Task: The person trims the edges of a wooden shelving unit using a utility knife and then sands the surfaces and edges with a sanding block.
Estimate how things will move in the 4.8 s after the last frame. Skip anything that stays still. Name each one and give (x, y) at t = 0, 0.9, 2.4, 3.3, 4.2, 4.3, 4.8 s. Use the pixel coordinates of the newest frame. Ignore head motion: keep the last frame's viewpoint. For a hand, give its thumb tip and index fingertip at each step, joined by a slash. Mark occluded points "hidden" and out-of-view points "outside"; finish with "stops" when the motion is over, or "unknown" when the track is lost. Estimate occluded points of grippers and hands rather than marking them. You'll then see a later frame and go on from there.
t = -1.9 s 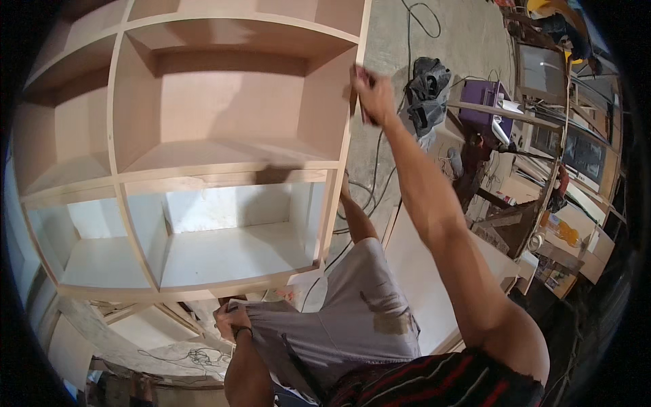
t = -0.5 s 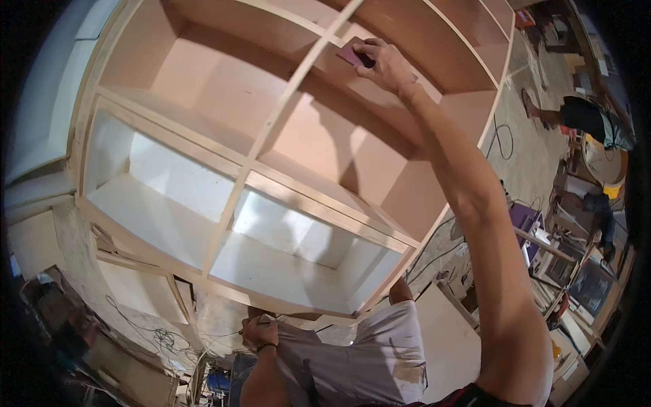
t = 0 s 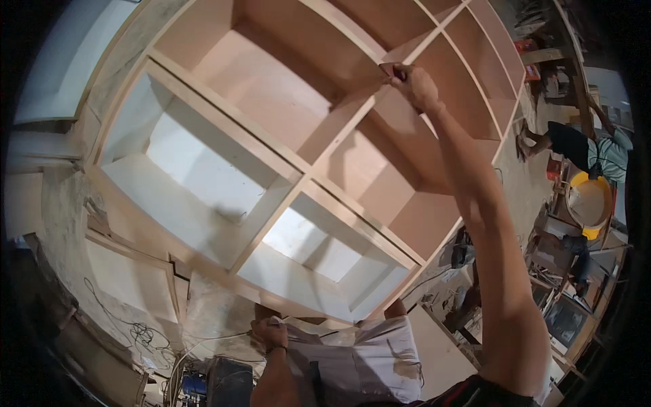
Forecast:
reddish-brown sanding block: (394, 72) (304, 42) (396, 102) (431, 262) (464, 319) (493, 286) (513, 160)
left hand: (278, 322)/(273, 320) (265, 326)/(255, 319) (281, 325)/(271, 323) (234, 324)/(219, 323) (444, 271)/(418, 268) (451, 264)/(428, 262) (495, 237)/(477, 219)
right hand: (389, 85)/(392, 74) (301, 51)/(300, 43) (381, 91)/(393, 91) (426, 272)/(431, 253) (465, 318)/(461, 313) (490, 294)/(489, 285) (514, 171)/(512, 154)

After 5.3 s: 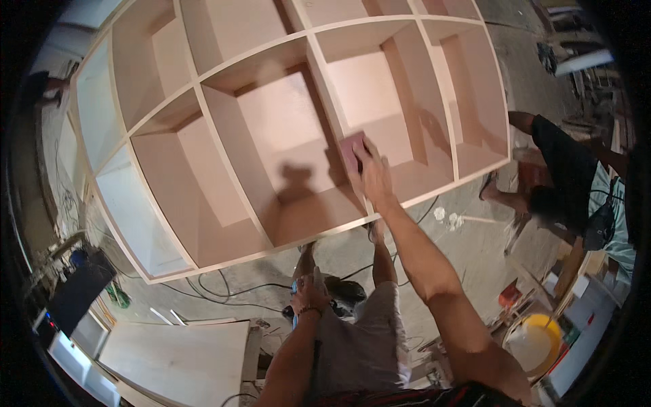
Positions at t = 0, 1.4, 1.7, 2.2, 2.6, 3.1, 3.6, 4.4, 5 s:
reddish-brown sanding block: (353, 153) (322, 37) (276, 74) (210, 70) (220, 122) (273, 226) (437, 87) (455, 163) (389, 217)
left hand: (328, 298)/(311, 276) (305, 290)/(288, 279) (305, 292)/(288, 283) (307, 295)/(292, 286) (311, 297)/(297, 289) (315, 299)/(298, 290) (340, 292)/(318, 285) (412, 284)/(386, 269) (401, 292)/(380, 283)
right hand: (352, 167)/(356, 145) (321, 48)/(326, 35) (273, 85)/(278, 65) (203, 71)/(217, 61) (212, 138)/(220, 118) (271, 240)/(272, 214) (433, 99)/(440, 81) (454, 169)/(455, 153) (407, 219)/(392, 215)

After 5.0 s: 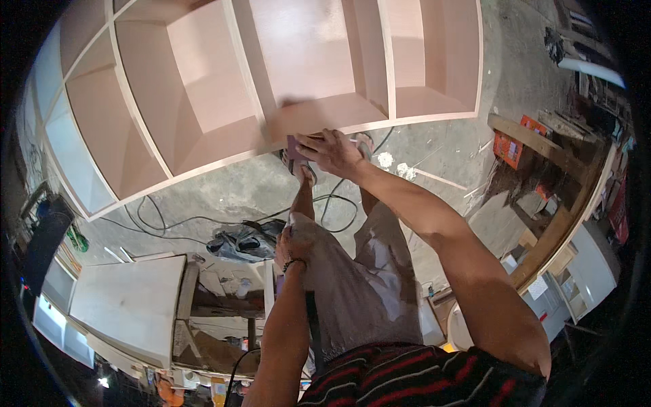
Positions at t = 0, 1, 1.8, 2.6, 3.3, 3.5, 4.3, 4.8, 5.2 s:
reddish-brown sanding block: (300, 148) (476, 126) outside outside outside outside (272, 164) (177, 182) (121, 204)
left hand: (311, 241)/(289, 226) (386, 211)/(353, 205) (375, 194)/(348, 185) (361, 192)/(336, 181) (355, 191)/(331, 179) (355, 189)/(332, 179) (342, 210)/(311, 201) (263, 251)/(249, 248) (232, 253)/(229, 248)
right hand: (324, 154)/(303, 146) (479, 141)/(483, 120) outside outside outside outside (285, 177)/(266, 154) (195, 187)/(173, 182) (130, 205)/(118, 203)

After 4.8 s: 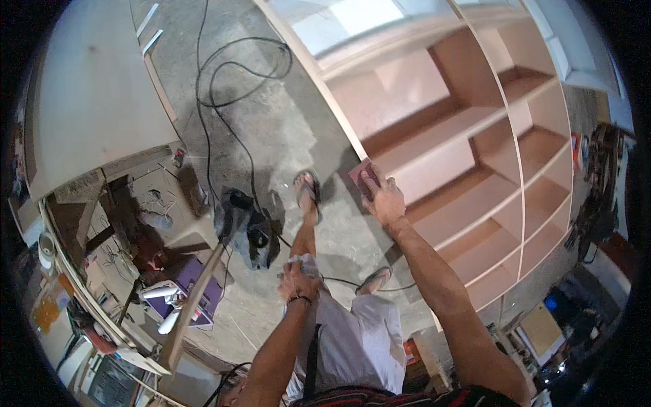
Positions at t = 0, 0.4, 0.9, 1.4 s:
reddish-brown sanding block: (365, 179) (310, 78) (266, 11) outside
left hand: (317, 287)/(301, 267) (306, 263)/(290, 246) (266, 201)/(249, 199) (248, 180)/(234, 183)
right hand: (367, 204)/(366, 175) (315, 98)/(311, 72) (273, 22)/(270, 8) outside

